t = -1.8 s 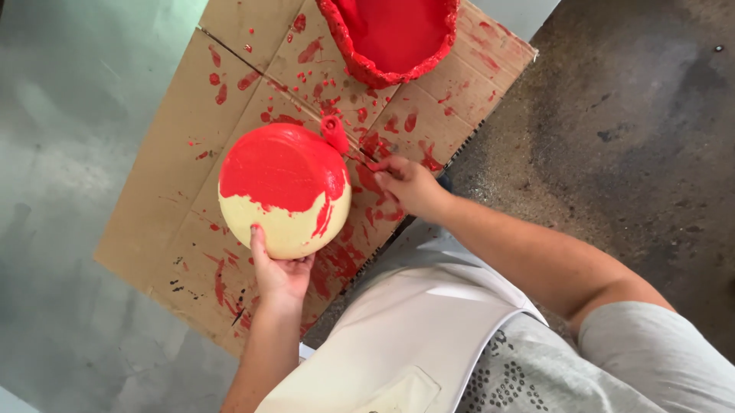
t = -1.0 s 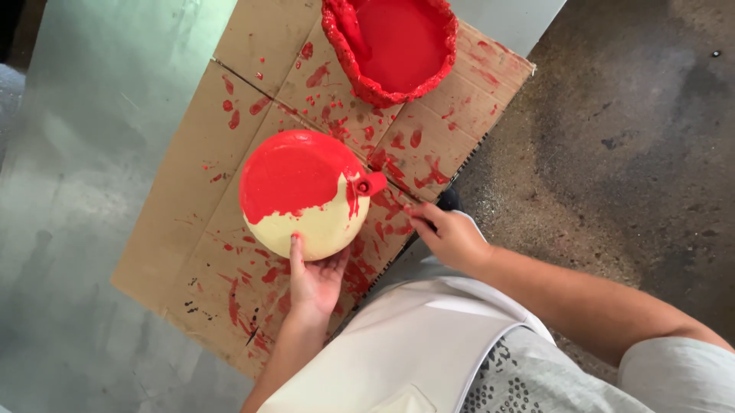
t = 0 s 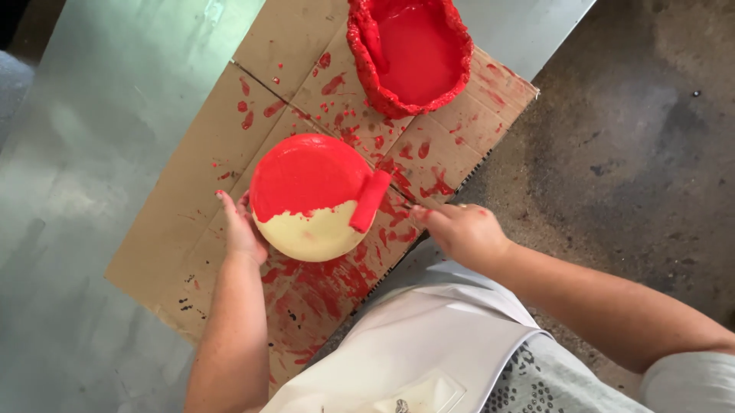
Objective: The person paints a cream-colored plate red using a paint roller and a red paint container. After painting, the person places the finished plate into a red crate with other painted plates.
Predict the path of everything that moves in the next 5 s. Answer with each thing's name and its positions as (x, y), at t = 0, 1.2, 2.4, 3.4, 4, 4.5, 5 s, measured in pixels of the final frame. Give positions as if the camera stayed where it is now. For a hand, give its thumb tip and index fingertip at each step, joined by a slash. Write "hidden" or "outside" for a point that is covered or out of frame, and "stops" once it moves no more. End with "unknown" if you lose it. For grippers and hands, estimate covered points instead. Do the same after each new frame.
round cream plate with red paint: (312, 197) (327, 227) (302, 224) stops
small red paint roller: (370, 201) (358, 165) (316, 161) (317, 158) (328, 171) (359, 193) (258, 188)
left hand: (214, 194)/(253, 191) (333, 265)/(339, 257) (284, 257)/(317, 254) (282, 265)/(316, 261) (289, 261)/(326, 251) (326, 281)/(343, 277) (302, 326)/(313, 315)
right hand: (423, 220)/(417, 214) (412, 177)/(405, 177) (368, 179)/(365, 176) (367, 189)/(365, 183) (380, 202)/(387, 196) (413, 211)/(413, 212) (306, 189)/(335, 203)

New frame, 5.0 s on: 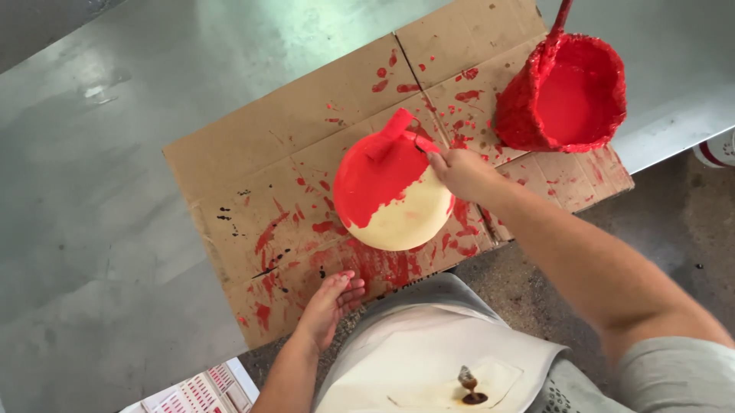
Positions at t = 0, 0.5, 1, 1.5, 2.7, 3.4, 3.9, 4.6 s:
round cream plate with red paint: (394, 190) (394, 190) (394, 190) (394, 190) (394, 190) (396, 187) (411, 179) (430, 167)
small red paint roller: (389, 134) (418, 178) (430, 179) (441, 182) (450, 216) (442, 223) (449, 160) (451, 194)
left hand: (344, 278)/(353, 275) (317, 281)/(330, 278) (304, 283)/(316, 281) (301, 280)/(314, 276) (304, 279)/(318, 276) (368, 239)/(375, 237) (379, 214)/(381, 222) (398, 200)/(399, 210)
right hand: (432, 155)/(446, 181) (462, 202)/(468, 208) (466, 204)/(484, 221) (471, 210)/(486, 235) (489, 240)/(499, 252) (465, 264)/(461, 285) (466, 208)/(456, 229) (475, 225)/(468, 243)

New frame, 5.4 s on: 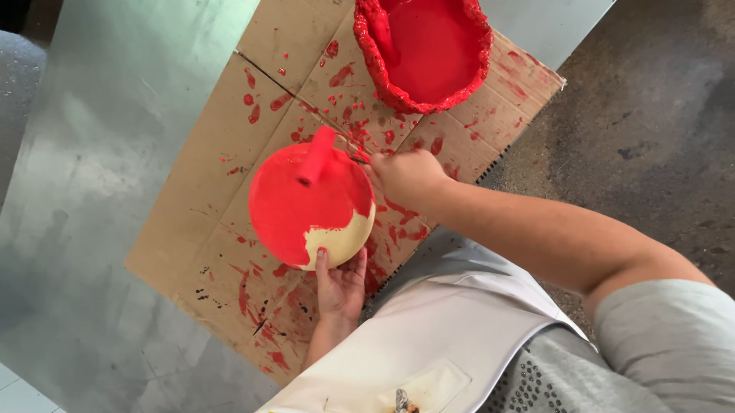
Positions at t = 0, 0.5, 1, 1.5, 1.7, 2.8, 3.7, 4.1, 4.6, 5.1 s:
small red paint roller: (316, 156) (338, 143) (383, 203) (393, 196) (370, 199) (336, 208) (265, 243) (374, 205) (389, 212) (388, 213)
left hand: (318, 249)/(334, 240) (312, 273)/(329, 268) (238, 260)/(279, 247) (238, 271)/(268, 252) (254, 282)/(287, 259) (288, 338)/(296, 322) (291, 329)/(299, 315) (280, 339)/(286, 325) (263, 334)/(271, 321) (326, 314)/(336, 295)
right hand: (374, 174)/(390, 175) (377, 174)/(391, 184) (423, 229)/(430, 237) (459, 227)/(445, 210) (446, 219)/(426, 202) (406, 204)/(369, 188) (337, 231)/(311, 229) (437, 219)/(427, 208) (435, 252)/(432, 241) (429, 253)/(433, 251)

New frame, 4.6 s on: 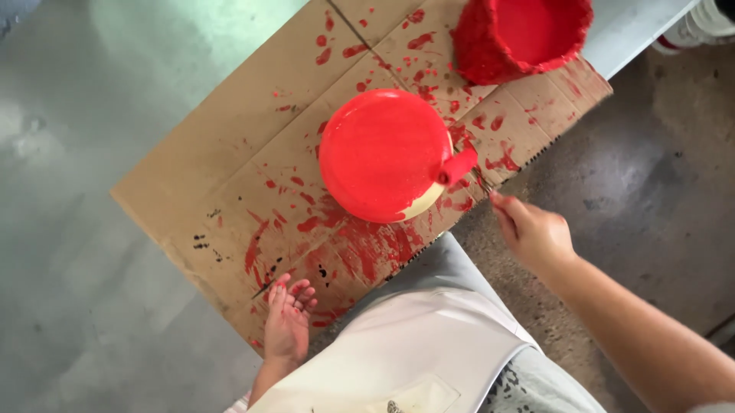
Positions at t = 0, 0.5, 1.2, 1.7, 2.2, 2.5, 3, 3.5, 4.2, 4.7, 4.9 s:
round cream plate with red paint: (386, 155) (386, 155) (386, 158) (388, 152) (391, 151) (391, 143) (386, 151) (379, 155) (373, 156) stops
small red paint roller: (457, 166) (454, 169) (471, 155) (454, 136) (456, 149) (439, 95) (439, 91) (415, 113) (435, 178) (455, 146) (444, 115)
left hand: (280, 287)/(288, 276) (361, 270)/(369, 255) (413, 219)/(418, 207) (399, 200)/(406, 196) (398, 198)/(405, 195) (400, 192)/(410, 188) (403, 197)/(413, 190) (424, 245)/(415, 224) (283, 168)/(300, 173) (282, 115)/(308, 137) (272, 134)/(299, 150)
right hand: (499, 209)/(496, 199) (490, 212)/(489, 214) (517, 197)/(511, 189) (494, 170)/(486, 169) (497, 182)/(490, 182) (475, 143)/(471, 142) (481, 136)/(486, 139) (477, 162)/(466, 139) (482, 219)/(479, 209) (470, 203)/(468, 190) (462, 177)/(461, 165)

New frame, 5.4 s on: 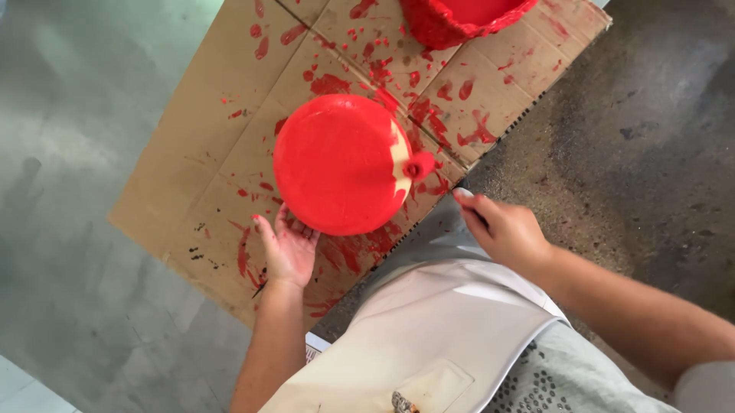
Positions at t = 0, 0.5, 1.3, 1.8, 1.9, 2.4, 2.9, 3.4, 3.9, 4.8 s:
round cream plate with red paint: (342, 164) (344, 166) (344, 166) (344, 166) (344, 166) (344, 166) (344, 166) (344, 166) (344, 165) (357, 160)
small red paint roller: (419, 166) (467, 165) (417, 108) (463, 149) (443, 164) (377, 162) (399, 133) (396, 104) (417, 103) (413, 119)
left hand: (251, 221)/(288, 205) (266, 260)/(284, 248) (267, 276)/(277, 258) (268, 273)/(278, 255) (271, 271)/(280, 253) (277, 273)/(283, 255) (281, 268)/(287, 250) (285, 246)/(303, 237) (355, 249)/(354, 236) (319, 253)/(360, 230)
right hand: (461, 217)/(459, 206) (486, 224)/(475, 219) (450, 157)/(455, 181) (474, 231)/(476, 207) (462, 240)/(458, 222) (413, 215)/(421, 230) (431, 182)/(437, 212) (438, 151)/(452, 179) (466, 150)/(482, 179) (446, 159)/(458, 192)

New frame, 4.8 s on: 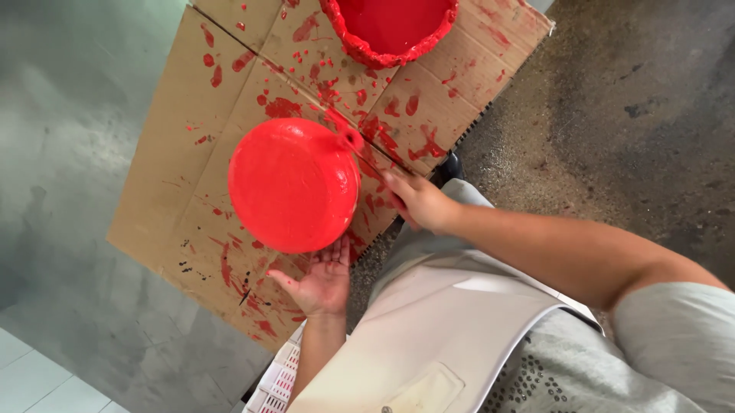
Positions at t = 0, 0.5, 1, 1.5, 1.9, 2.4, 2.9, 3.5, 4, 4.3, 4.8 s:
small red paint roller: (349, 139) (362, 155) (365, 174) (356, 158) (369, 203) (383, 204) (350, 199) (391, 213) (226, 238) (349, 241) (285, 216)
left hand: (267, 273)/(312, 245) (262, 271)/(307, 244) (262, 270)/(305, 242) (262, 270)/(302, 247) (241, 290)/(275, 270) (228, 298)/(255, 280) (220, 304)/(240, 287) (230, 324)/(241, 306) (241, 321)/(249, 305) stops
right hand: (386, 175)/(399, 207) (393, 185)/(412, 214) (404, 205)/(418, 229) (394, 203)/(406, 226) (401, 231)/(415, 261) (398, 241)/(405, 261) (381, 241)/(401, 258) (420, 257)/(445, 267) (265, 265)/(278, 289) (377, 275)/(393, 299) (322, 248)/(332, 259)

